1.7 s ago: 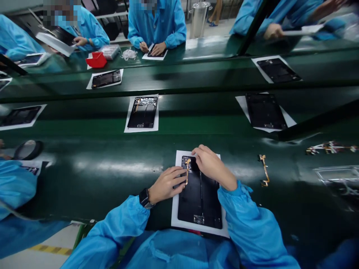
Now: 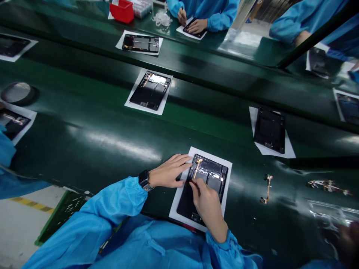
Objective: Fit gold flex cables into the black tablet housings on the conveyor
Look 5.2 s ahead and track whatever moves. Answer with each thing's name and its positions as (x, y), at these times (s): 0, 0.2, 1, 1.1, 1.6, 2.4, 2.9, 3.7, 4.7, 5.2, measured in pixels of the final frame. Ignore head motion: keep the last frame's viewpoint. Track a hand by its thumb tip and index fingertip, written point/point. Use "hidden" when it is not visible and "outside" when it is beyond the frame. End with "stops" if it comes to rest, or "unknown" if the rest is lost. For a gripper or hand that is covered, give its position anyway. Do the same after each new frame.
black tablet housing on white sheet: (203, 191) (203, 191) (203, 191) (203, 191) (203, 191) (203, 191) (199, 191) (196, 104) (172, 99) (172, 99)
black tablet housing on white sheet: (270, 130) (270, 130) (270, 130) (270, 130) (270, 130) (270, 130) (270, 130) (270, 130) (205, 143) (200, 180)
gold flex cable: (196, 170) (196, 170) (194, 170) (194, 171) (194, 171) (164, 90) stops
gold flex cable: (268, 189) (268, 189) (268, 189) (268, 189) (268, 189) (268, 189) (268, 189) (266, 191) (295, 186) (262, 210)
left hand: (185, 181)/(195, 166) (186, 192)/(196, 164) (186, 191)/(197, 165) (186, 190)/(196, 165) (186, 191)/(196, 165) (189, 187)/(197, 166) (203, 156)/(203, 154) (220, 100)/(218, 94) (214, 168)/(218, 168) (203, 195)/(203, 190)
right hand: (193, 184)/(191, 184) (194, 186)/(192, 185) (193, 189)/(190, 185) (193, 187)/(189, 185) (198, 187)/(194, 186) (225, 184)/(222, 180) (278, 178)/(275, 179) (271, 173)/(267, 173) (311, 186)/(302, 180) (270, 206)/(260, 201)

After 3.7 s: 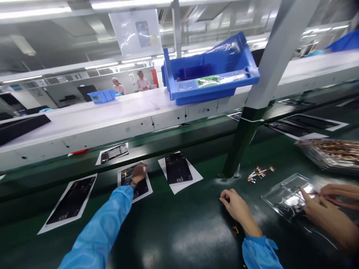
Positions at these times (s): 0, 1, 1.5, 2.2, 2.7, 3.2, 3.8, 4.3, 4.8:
black tablet housing on white sheet: (135, 183) (78, 207) stops
black tablet housing on white sheet: (178, 168) (176, 208) outside outside outside stops
gold flex cable: (233, 220) (224, 201) (202, 250) outside (168, 242) (166, 247) (167, 251) stops
left hand: (153, 168)/(151, 165) (173, 233)/(176, 229) outside (162, 228)/(161, 229) outside/(162, 254) outside outside outside outside
right hand: (222, 198)/(222, 199) (230, 195)/(229, 192) (198, 246)/(199, 246) outside (162, 229)/(164, 231) (165, 232)/(163, 235) (165, 236)/(167, 227) (166, 240)/(167, 233) (166, 238)/(167, 233)

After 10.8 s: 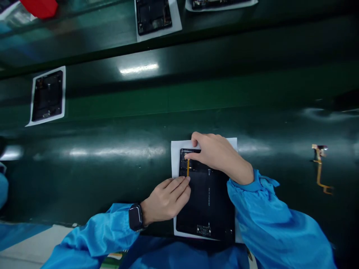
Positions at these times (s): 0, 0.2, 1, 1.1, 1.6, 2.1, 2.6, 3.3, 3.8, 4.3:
gold flex cable: (188, 167) (188, 168) (188, 169) (187, 173) (182, 180) (179, 177) (177, 177) (173, 181) (172, 181) (169, 183)
left hand: (186, 195)/(190, 189) (187, 196)/(190, 189) (185, 199)/(189, 184) (183, 201)/(189, 186) (181, 201)/(189, 185) (184, 207)/(188, 192) (179, 188)/(190, 175) (176, 202)/(176, 169) (179, 203)/(179, 171) (180, 203)/(180, 171)
right hand: (188, 154)/(195, 146) (187, 154)/(195, 146) (205, 158)/(197, 157) (211, 173)/(199, 173) (204, 199)/(205, 196) (197, 196)/(194, 191) (187, 195)/(186, 194) (182, 197)/(181, 193) (182, 200)/(183, 194) (179, 198)/(180, 194)

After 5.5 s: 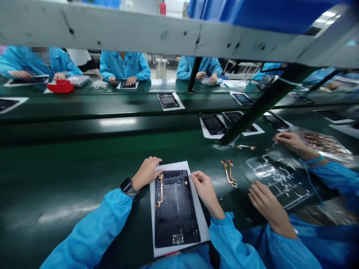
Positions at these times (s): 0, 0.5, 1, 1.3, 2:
black tablet housing on white sheet: (176, 207) (168, 195) (135, 141) stops
gold flex cable: (227, 173) (227, 173) (227, 173) (227, 173) (206, 178)
gold flex cable: (231, 173) (236, 171) (241, 169) (237, 171) (234, 169)
left hand: (162, 170)/(162, 165) (155, 160)/(154, 164) (135, 116)/(134, 119) (206, 167)/(210, 160) (207, 191)/(213, 181)

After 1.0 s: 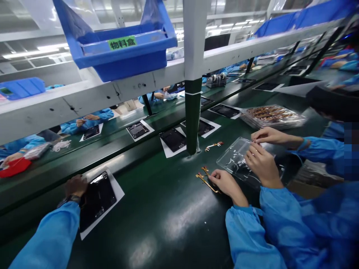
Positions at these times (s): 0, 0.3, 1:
gold flex cable: (206, 183) (206, 183) (185, 205)
left hand: (91, 172)/(93, 174) (178, 193)/(181, 183) (186, 224)/(188, 207)
right hand: (243, 155)/(249, 161) (244, 158)/(246, 163) (232, 164)/(240, 170)

